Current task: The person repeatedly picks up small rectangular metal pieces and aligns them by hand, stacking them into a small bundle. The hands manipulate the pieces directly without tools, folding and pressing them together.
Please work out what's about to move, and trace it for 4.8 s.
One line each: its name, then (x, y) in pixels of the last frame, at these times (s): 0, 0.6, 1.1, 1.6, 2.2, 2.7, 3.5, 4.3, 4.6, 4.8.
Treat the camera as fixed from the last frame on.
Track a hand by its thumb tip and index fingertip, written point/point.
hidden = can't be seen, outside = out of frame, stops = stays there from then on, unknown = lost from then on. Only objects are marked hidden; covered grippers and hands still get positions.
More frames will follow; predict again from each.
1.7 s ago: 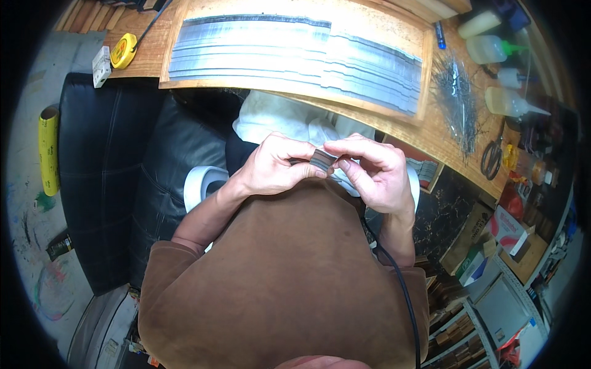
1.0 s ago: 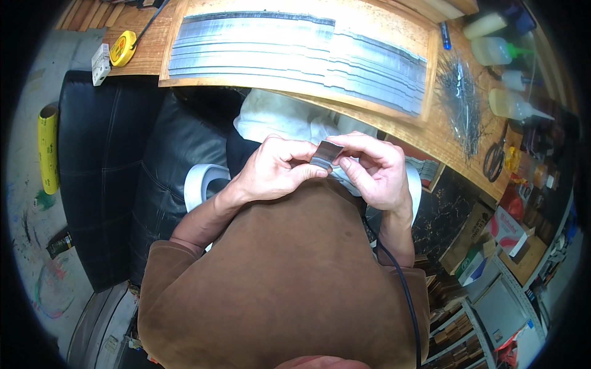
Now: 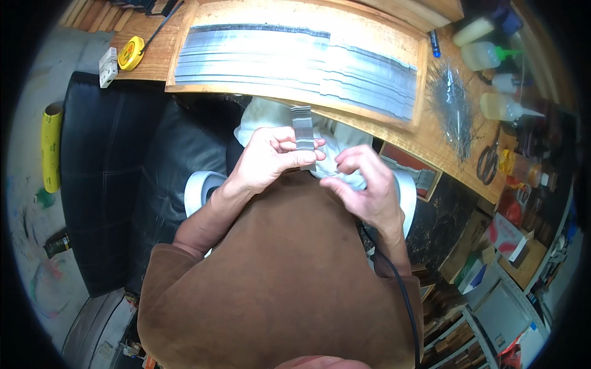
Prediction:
bundle of thin metal pieces: (304, 137) (311, 149) (333, 150) (364, 144) (324, 158) (325, 159) (324, 160) (325, 159) (326, 156) (328, 155)
left hand: (315, 156)/(319, 145) (316, 142)/(323, 135) (343, 156)/(346, 145) (327, 132)/(337, 130) (335, 140)/(339, 140) (328, 132)/(338, 139) (329, 142)/(341, 143) (330, 136)/(343, 142) (333, 141)/(345, 138) (324, 135)/(340, 130)
right hand: (323, 182)/(339, 165) (308, 186)/(307, 177) (317, 178)/(317, 172) (344, 163)/(343, 159) (314, 187)/(311, 183) (315, 186)/(312, 181) (314, 185)/(311, 182) (314, 187)/(311, 182) (315, 185)/(312, 182) (316, 183)/(314, 178)

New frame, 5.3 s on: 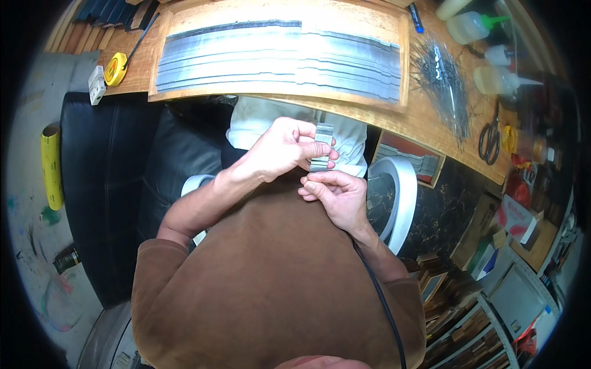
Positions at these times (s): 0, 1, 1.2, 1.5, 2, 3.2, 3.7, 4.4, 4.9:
bundle of thin metal pieces: (321, 149) (317, 160) (314, 161) (315, 147) (316, 147) (305, 176) stops
left hand: (328, 147)/(332, 143) (326, 156)/(328, 159) (325, 158)/(327, 161) (321, 142)/(326, 145) (324, 141)/(328, 144) (313, 169)/(319, 172) stops
right hand: (307, 183)/(305, 176) (326, 131)/(318, 137) (319, 134)/(312, 133) (320, 129)/(312, 126) (321, 126)/(319, 135) (308, 156)/(307, 141) stops

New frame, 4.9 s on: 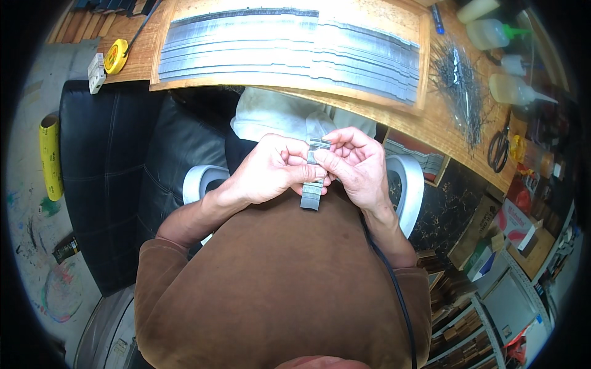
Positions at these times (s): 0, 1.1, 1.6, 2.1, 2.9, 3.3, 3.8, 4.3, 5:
bundle of thin metal pieces: (314, 174) (314, 166) (325, 153) (354, 122) (352, 108) (353, 106) (331, 154) (327, 153) (317, 140)
left hand: (325, 169)/(329, 169) (321, 162)/(324, 159) (334, 153)/(339, 147) (352, 120)/(372, 111) (352, 112)/(373, 103) (359, 111)/(377, 103) (340, 150)/(342, 155) (335, 149)/(338, 151) (326, 133)/(331, 136)
right hand: (320, 154)/(323, 140) (340, 144)/(337, 148) (366, 141)/(364, 144) (354, 126)/(355, 107) (358, 115)/(360, 99) (358, 110)/(361, 102) (335, 130)/(330, 138) (329, 132)/(325, 137) (324, 115)/(316, 122)

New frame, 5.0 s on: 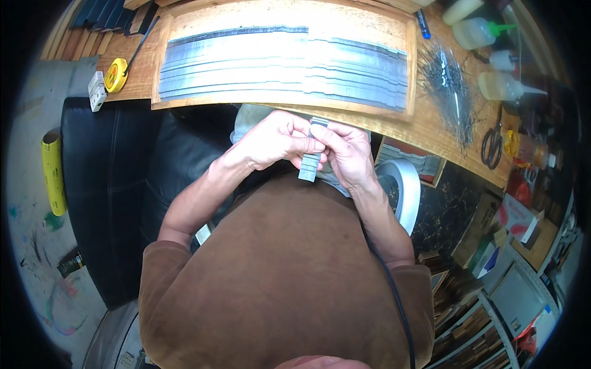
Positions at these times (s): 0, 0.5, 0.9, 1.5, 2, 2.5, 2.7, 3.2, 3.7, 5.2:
bundle of thin metal pieces: (313, 150) (313, 149) (300, 178) (299, 179) (299, 177) (299, 177) (299, 176) (294, 172) (292, 170) (299, 149)
left hand: (321, 143)/(327, 146) (322, 144)/(327, 145) (309, 174)/(315, 174) (306, 173)/(314, 174) (306, 170)/(314, 172) (307, 173)/(313, 173) (307, 172)/(313, 172) (301, 164)/(308, 167) (301, 162)/(306, 166) (308, 139)/(312, 143)
right hand: (319, 127)/(312, 133) (318, 127)/(310, 130) (299, 159)/(300, 163) (297, 159)/(291, 157) (299, 156)/(292, 155) (297, 162)/(294, 156) (297, 162)/(295, 158) (295, 154)/(294, 146) (299, 154)/(302, 137) (308, 128)/(301, 129)

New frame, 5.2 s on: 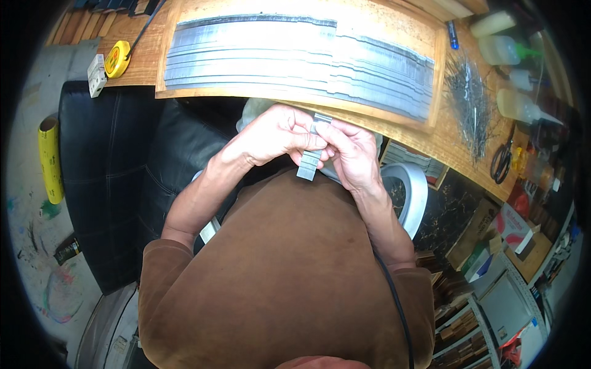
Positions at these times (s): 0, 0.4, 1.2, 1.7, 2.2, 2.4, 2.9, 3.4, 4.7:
bundle of thin metal pieces: (313, 149) (313, 148) (311, 172) (311, 171) (310, 171) (310, 171) (310, 173) (311, 173) (317, 135)
left hand: (324, 140)/(327, 143) (324, 140)/(328, 144) (324, 163)/(327, 170) (322, 163)/(326, 169) (322, 163)/(327, 168) (322, 164)/(327, 168) (321, 165)/(325, 170) (321, 166)/(326, 170) (329, 136)/(322, 143)
right hand: (323, 128)/(316, 127) (323, 126)/(316, 128) (319, 149)/(312, 152) (318, 148)/(312, 152) (318, 147)/(314, 157) (318, 147)/(314, 156) (317, 149)/(313, 155) (317, 150)/(314, 154) (318, 119)/(321, 121)

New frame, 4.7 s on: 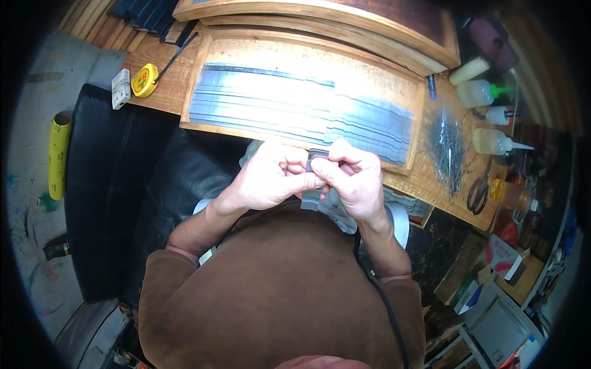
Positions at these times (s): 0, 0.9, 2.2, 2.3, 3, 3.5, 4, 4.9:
bundle of thin metal pieces: (314, 175) (311, 185) (309, 187) (309, 188) (309, 190) (309, 190) (310, 193) (321, 190)
smaller bundle of thin metal pieces: hidden hidden hidden hidden hidden (322, 183) (322, 190) (439, 197)
left hand: (323, 177)/(317, 182) (319, 183)/(318, 187) (318, 185)/(317, 189) (318, 188)/(316, 190) (318, 189)/(322, 187) (320, 184)/(318, 193) (321, 193)/(321, 194) (332, 192)/(336, 187)
right hand: (316, 163)/(318, 165) (312, 168)/(317, 170) (314, 170)/(314, 159) (316, 170)/(315, 154) (316, 173)/(317, 159) (318, 172)/(320, 157) (319, 174)/(317, 171) (452, 178)/(449, 175)

